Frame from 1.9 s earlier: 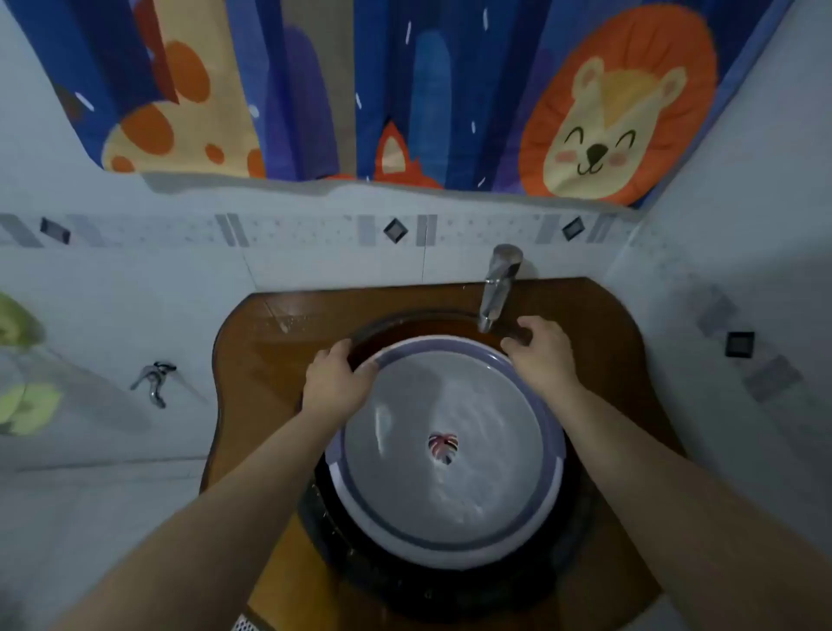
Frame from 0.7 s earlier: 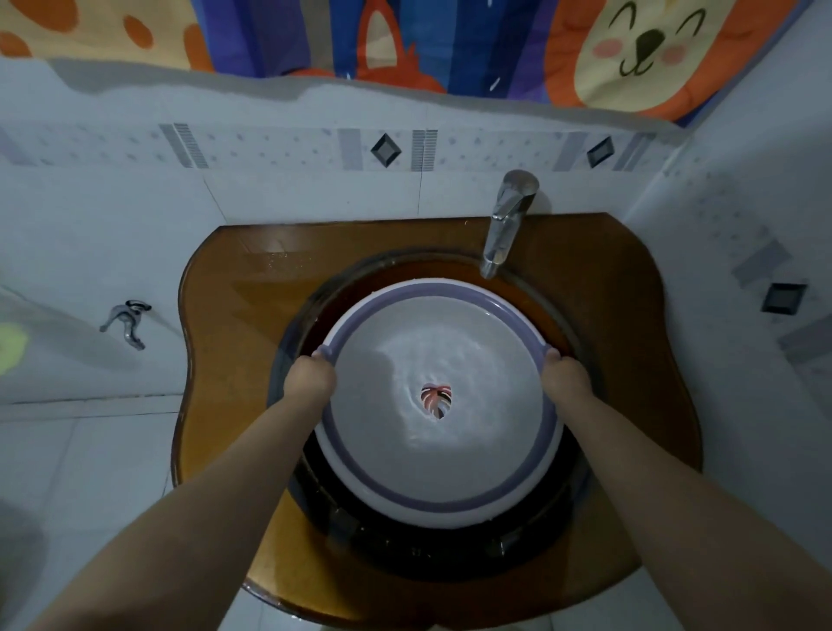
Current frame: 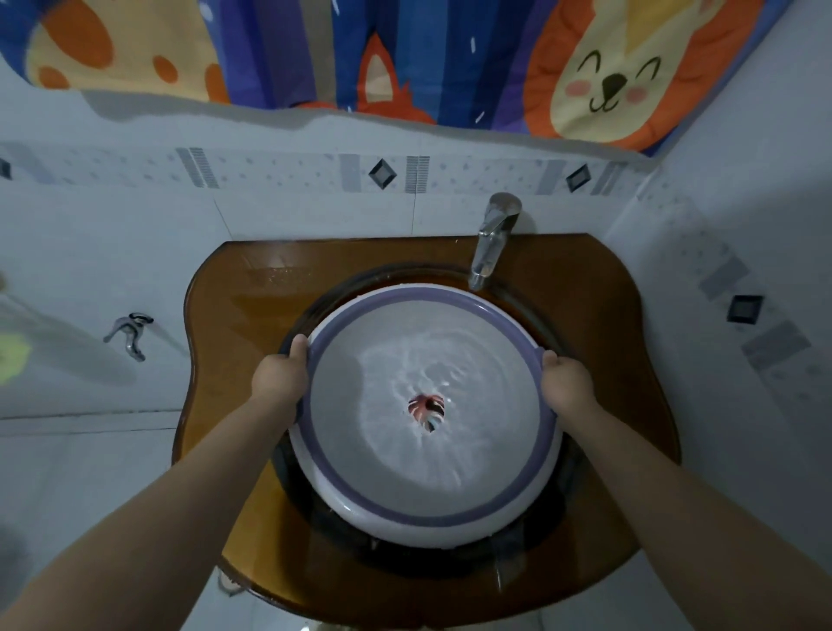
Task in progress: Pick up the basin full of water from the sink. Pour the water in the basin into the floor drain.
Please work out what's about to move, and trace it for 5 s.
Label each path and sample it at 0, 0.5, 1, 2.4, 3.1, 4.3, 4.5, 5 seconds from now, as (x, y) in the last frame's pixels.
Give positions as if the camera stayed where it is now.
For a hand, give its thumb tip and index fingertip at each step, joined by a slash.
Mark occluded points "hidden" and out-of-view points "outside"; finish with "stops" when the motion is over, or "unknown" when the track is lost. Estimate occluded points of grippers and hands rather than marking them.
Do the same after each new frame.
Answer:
white plastic basin with purple rim: (426, 414) (403, 425) (366, 432) outside outside (141, 593) (151, 588) (164, 575)
left hand: (301, 334)/(306, 376) (258, 340)/(265, 388) (165, 381)/(184, 427) outside outside outside outside outside
right hand: (552, 350)/(538, 382) (531, 338)/(522, 370) (478, 296)/(470, 327) outside outside (148, 504)/(162, 511) (162, 499)/(175, 510) (180, 489)/(191, 500)

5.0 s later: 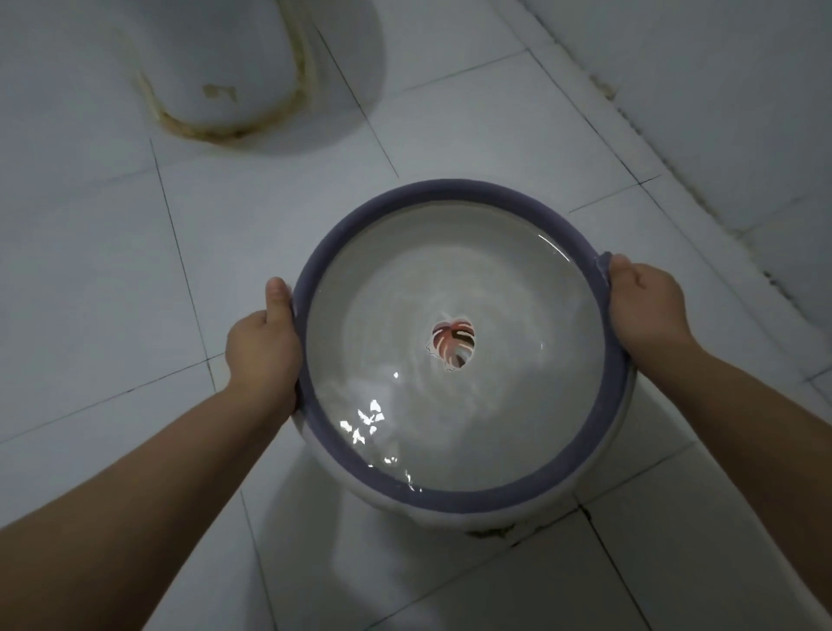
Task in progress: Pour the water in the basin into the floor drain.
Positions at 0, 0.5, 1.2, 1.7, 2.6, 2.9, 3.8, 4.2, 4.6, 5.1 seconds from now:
white plastic basin with purple rim: (459, 350) (454, 350) (466, 338) (466, 334) (466, 331) (466, 332) (469, 315) stops
left hand: (268, 274)/(299, 330) (261, 282)/(299, 334) (274, 271)/(311, 326) (275, 268)/(308, 323) (286, 270)/(316, 321) (285, 268)/(311, 322) (281, 258)/(318, 309) (282, 260)/(317, 312) (279, 267)/(314, 317) (277, 272)/(316, 318)
right hand: (619, 255)/(611, 297) (615, 255)/(606, 297) (636, 250)/(620, 288) (635, 247)/(620, 284) (644, 242)/(610, 269) (642, 244)/(609, 269) (644, 228)/(609, 248) (646, 231)/(609, 248) (646, 231)/(612, 254) (650, 232)/(618, 261)

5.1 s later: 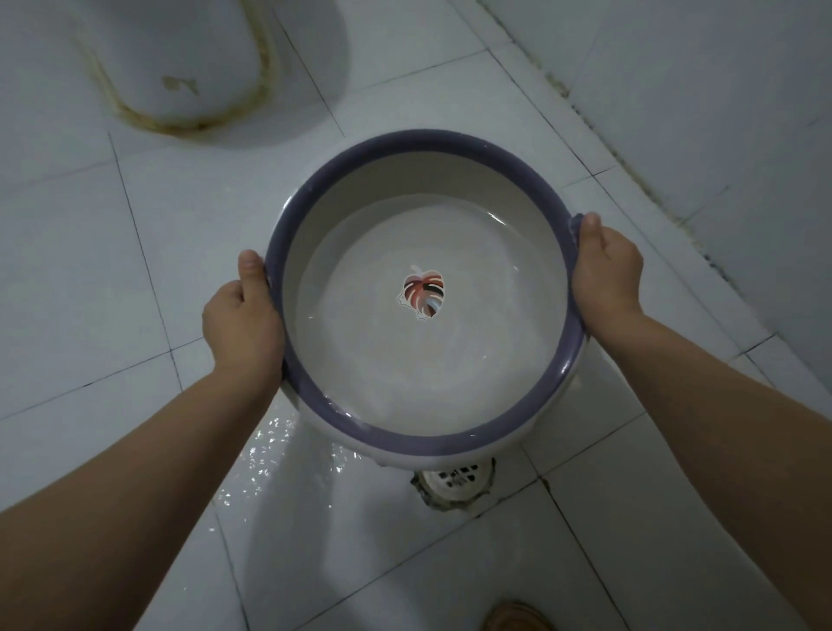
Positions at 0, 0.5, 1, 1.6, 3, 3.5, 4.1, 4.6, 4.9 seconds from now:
left hand: (234, 253)/(276, 300) (232, 256)/(274, 302) (232, 259)/(273, 307) (232, 261)/(271, 310) (225, 271)/(268, 322) (227, 274)/(273, 322) (227, 275)/(271, 325) stops
right hand: (591, 213)/(565, 242) (593, 211)/(558, 231) (593, 216)/(566, 239) (596, 217)/(572, 249) (597, 218)/(574, 249) (598, 221)/(575, 253) stops

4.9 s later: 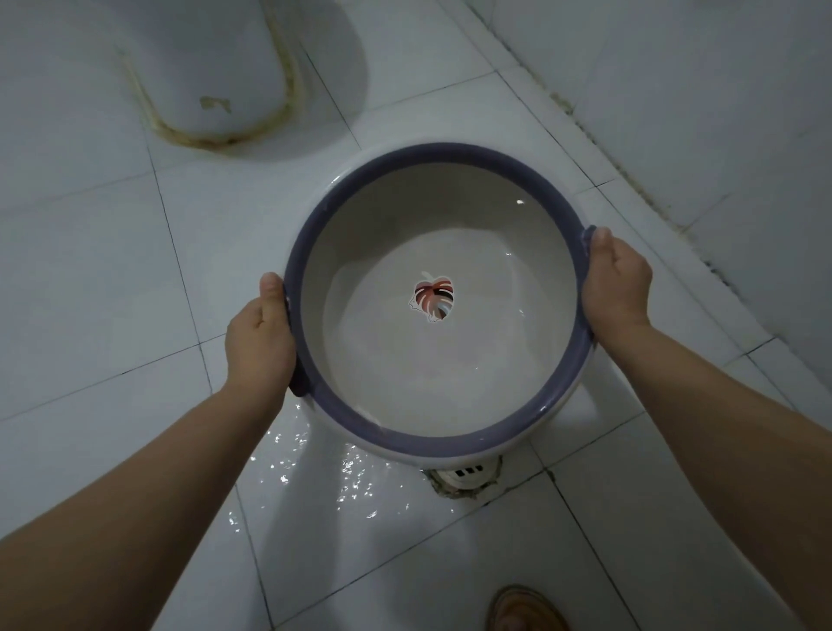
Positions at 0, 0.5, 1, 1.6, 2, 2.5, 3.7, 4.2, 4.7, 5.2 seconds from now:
white plastic basin with purple rim: (437, 299) (437, 299) (437, 300) (440, 300) (444, 293) (445, 280) stops
left hand: (257, 272)/(295, 319) (257, 274)/(293, 322) (257, 276)/(295, 322) (260, 268)/(296, 317) (266, 260)/(298, 314) (270, 248)/(305, 298) (270, 256)/(296, 310) (266, 260)/(296, 312) stops

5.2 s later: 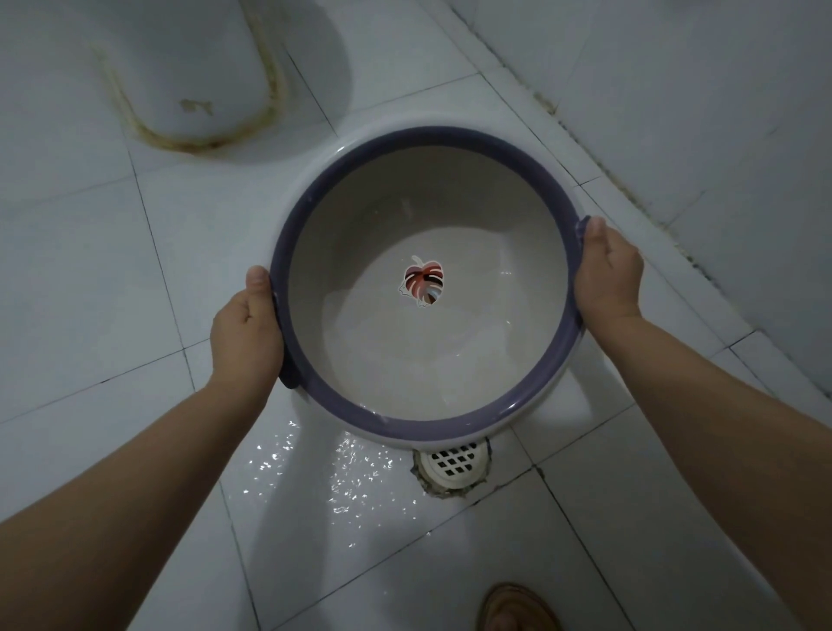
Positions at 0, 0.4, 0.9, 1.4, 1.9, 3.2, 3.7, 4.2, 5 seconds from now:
white plastic basin with purple rim: (426, 281) (427, 283) (427, 282) (429, 285) (429, 287) (432, 293) (432, 295) (432, 299) (433, 303)
left hand: (248, 265)/(282, 315) (245, 266)/(284, 316) (245, 269)/(284, 316) (246, 273)/(280, 324) (244, 277)/(279, 328) (247, 288)/(278, 341) (246, 293)/(279, 342) (245, 301)/(280, 350) (245, 313)/(278, 361)
right hand: (597, 220)/(565, 230) (597, 222)/(571, 238) (597, 223)/(569, 239) (602, 226)/(569, 238) (604, 230)/(569, 242) (612, 242)/(588, 264) (617, 242)/(591, 266) (618, 243)/(590, 271) (627, 241)/(599, 270)

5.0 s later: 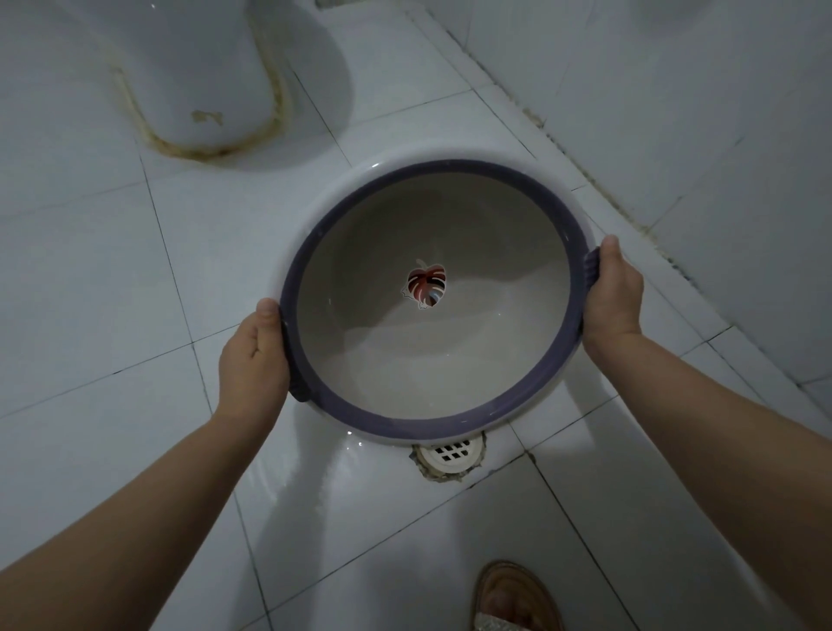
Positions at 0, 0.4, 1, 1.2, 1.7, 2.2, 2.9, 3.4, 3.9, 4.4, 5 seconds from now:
white plastic basin with purple rim: (432, 291) (432, 294) (431, 299) (434, 300) (440, 303) (443, 304) (451, 284) (460, 278) stops
left hand: (260, 299)/(289, 343) (259, 304)/(291, 344) (257, 313)/(290, 349) (257, 318)/(291, 354) (261, 329)/(293, 362) (259, 339)/(289, 371) (250, 334)/(279, 360) (251, 336)/(276, 356) (251, 347)/(278, 361) (249, 349)/(275, 362) (244, 347)/(273, 363)
right hand: (607, 237)/(582, 262) (605, 241)/(582, 266) (603, 251)/(589, 273) (605, 254)/(594, 274) (612, 266)/(602, 283) (624, 265)/(608, 285) (646, 261)/(628, 267) (668, 251)/(658, 272) (663, 252)/(661, 278) (658, 262)/(640, 289) (655, 259)/(642, 287)

